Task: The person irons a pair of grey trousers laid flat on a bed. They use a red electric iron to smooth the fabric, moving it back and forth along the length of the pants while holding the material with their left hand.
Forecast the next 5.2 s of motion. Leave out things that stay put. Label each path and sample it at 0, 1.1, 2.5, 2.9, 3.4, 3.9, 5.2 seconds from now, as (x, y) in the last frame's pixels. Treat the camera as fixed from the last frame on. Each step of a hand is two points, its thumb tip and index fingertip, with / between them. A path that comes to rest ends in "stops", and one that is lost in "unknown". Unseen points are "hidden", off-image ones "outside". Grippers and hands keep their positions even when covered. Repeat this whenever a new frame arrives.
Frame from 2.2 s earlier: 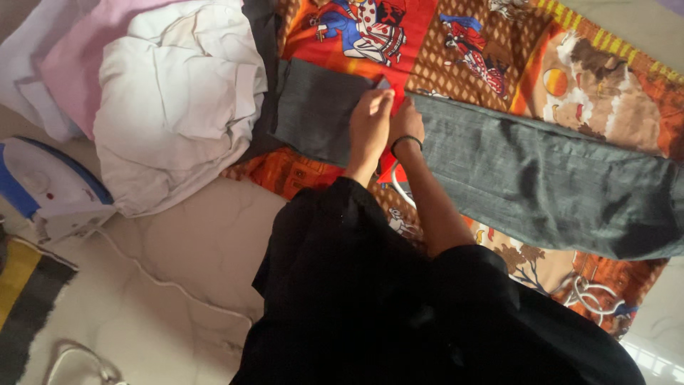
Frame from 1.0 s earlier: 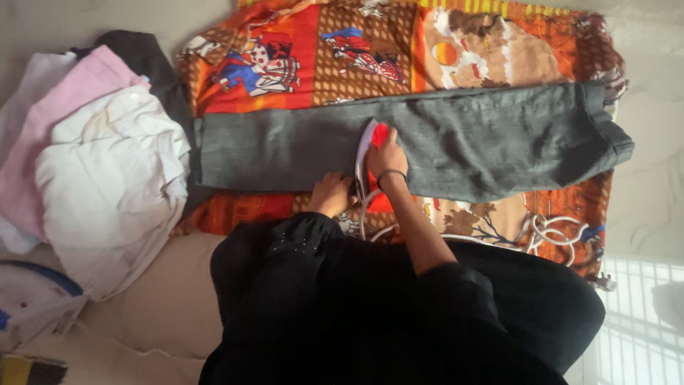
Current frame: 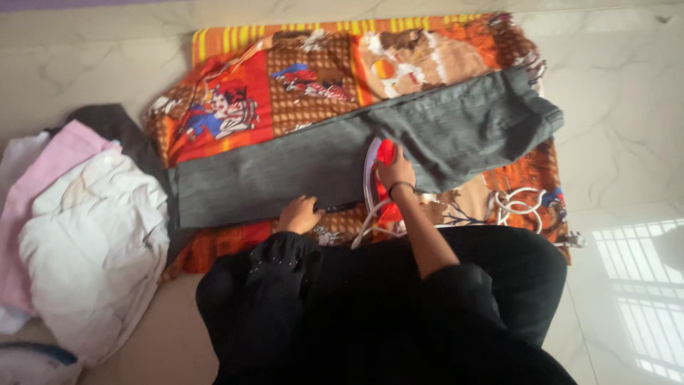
red electric iron: (384, 180) (380, 159) (375, 153) (364, 195) (342, 166) (334, 160) (354, 206)
left hand: (323, 211)/(315, 197) (327, 212)/(320, 198) (244, 159)/(228, 154) (241, 161)/(228, 157) (235, 158)/(225, 154) (242, 159)/(235, 157) (311, 223)/(308, 209)
right hand: (377, 160)/(396, 144) (373, 144)/(390, 133) (365, 137)/(377, 111) (354, 184)/(361, 155) (335, 154)/(341, 132) (328, 145)/(336, 122) (346, 193)/(356, 171)

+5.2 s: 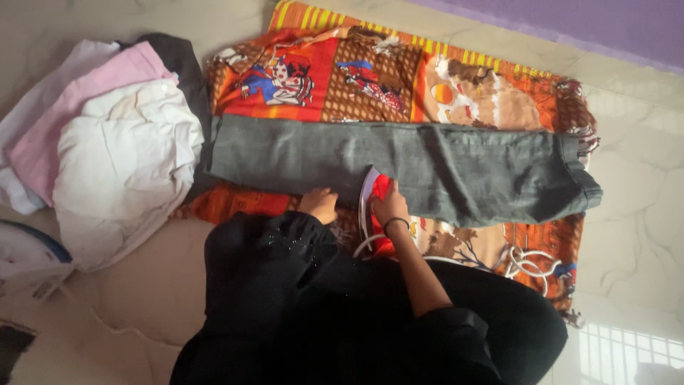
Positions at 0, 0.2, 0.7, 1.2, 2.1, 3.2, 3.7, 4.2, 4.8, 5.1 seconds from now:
red electric iron: (378, 210) (377, 198) (375, 165) (379, 185) (377, 169) (376, 195) (376, 163) (378, 186) (365, 192) (359, 165)
left hand: (333, 211)/(333, 196) (341, 210)/(339, 198) (346, 213)/(348, 201) (352, 212)/(342, 204) (355, 210)/(357, 201) (356, 213)/(356, 195) (353, 214)/(356, 199) (354, 210)/(351, 200) (202, 134)/(205, 132) (215, 131)/(218, 127)
right hand: (375, 195)/(392, 178) (375, 182)/(392, 167) (376, 151)/(389, 139) (377, 171)/(395, 161) (375, 155)/(390, 148) (371, 184)/(385, 176) (370, 150)/(385, 141) (370, 177)/(386, 164) (358, 184)/(370, 172) (351, 156)/(366, 143)

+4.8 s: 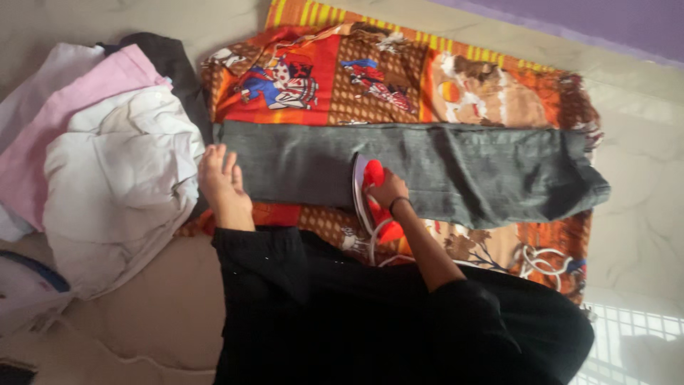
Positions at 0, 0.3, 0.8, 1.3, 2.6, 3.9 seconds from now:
red electric iron: (376, 196) (367, 168) (367, 168) (376, 213) (395, 183) (396, 174)
left hand: (209, 148)/(210, 145) (223, 145)/(225, 139) (303, 142)/(304, 141) (302, 151)/(299, 150) (334, 188)/(323, 179) (344, 195)/(333, 181)
right hand: (368, 188)/(379, 174) (359, 158)/(372, 144) (364, 158)/(375, 145) (373, 198)/(386, 188) (393, 173)/(405, 163) (394, 162)/(407, 152)

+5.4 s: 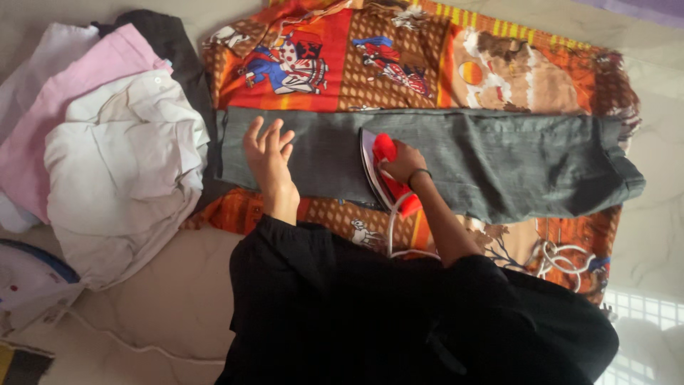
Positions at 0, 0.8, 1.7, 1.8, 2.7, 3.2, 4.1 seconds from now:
red electric iron: (387, 171) (383, 176) (413, 194) (413, 193) (411, 158) (411, 203) (432, 151)
left hand: (275, 127)/(261, 120) (337, 158)/(326, 151) (338, 184)/(326, 172) (342, 182)/(330, 170) (357, 187)/(346, 173) (354, 190)/(344, 176) (362, 190)/(352, 175)
right hand: (382, 164)/(392, 144) (378, 167)/(387, 152) (412, 180)/(433, 165) (411, 179)/(439, 158) (400, 157)/(435, 118) (404, 207)/(431, 170) (426, 145)/(452, 117)

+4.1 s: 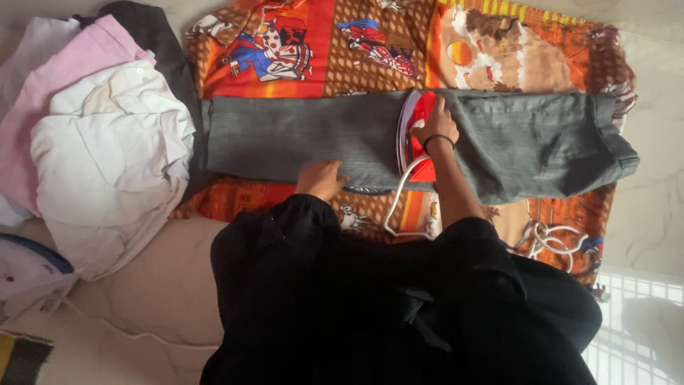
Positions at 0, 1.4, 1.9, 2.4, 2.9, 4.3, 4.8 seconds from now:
red electric iron: (419, 136) (360, 128) (339, 163) (309, 167) (303, 148) (375, 135) (385, 190)
left hand: (347, 177)/(338, 162) (211, 124)/(206, 118) (216, 124)/(209, 116) (224, 128)/(218, 120) (251, 117)/(248, 111) (297, 124)/(295, 118) (326, 147)/(315, 139)
right hand: (413, 130)/(438, 100) (364, 110)/(376, 88) (337, 155)/(340, 130) (306, 159)/(303, 136) (297, 142)/(295, 112) (367, 130)/(384, 96) (378, 184)/(396, 154)

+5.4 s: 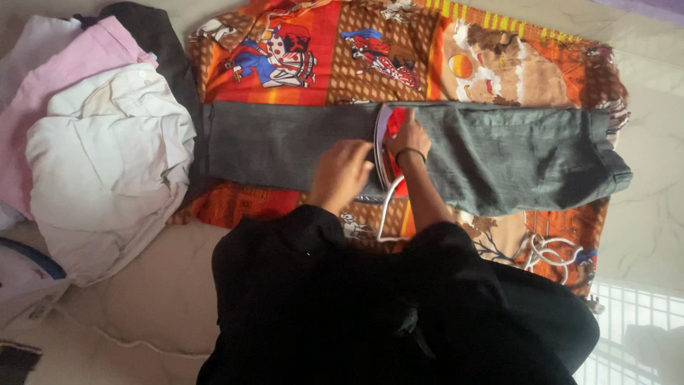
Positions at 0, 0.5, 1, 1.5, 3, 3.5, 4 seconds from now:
red electric iron: (395, 150) (402, 157) (421, 170) (439, 156) (403, 182) (399, 144) (397, 152)
left hand: (369, 165)/(368, 145) (455, 265)/(477, 253) outside (510, 371)/(515, 324) (481, 369)/(507, 336) (447, 319)/(458, 287) (436, 312)/(448, 288)
right hand: (389, 136)/(408, 116) (393, 150)/(413, 124) (414, 161)/(436, 137) (430, 147)/(457, 127) (391, 170)/(401, 153) (387, 129)/(403, 115) (387, 147)/(402, 116)

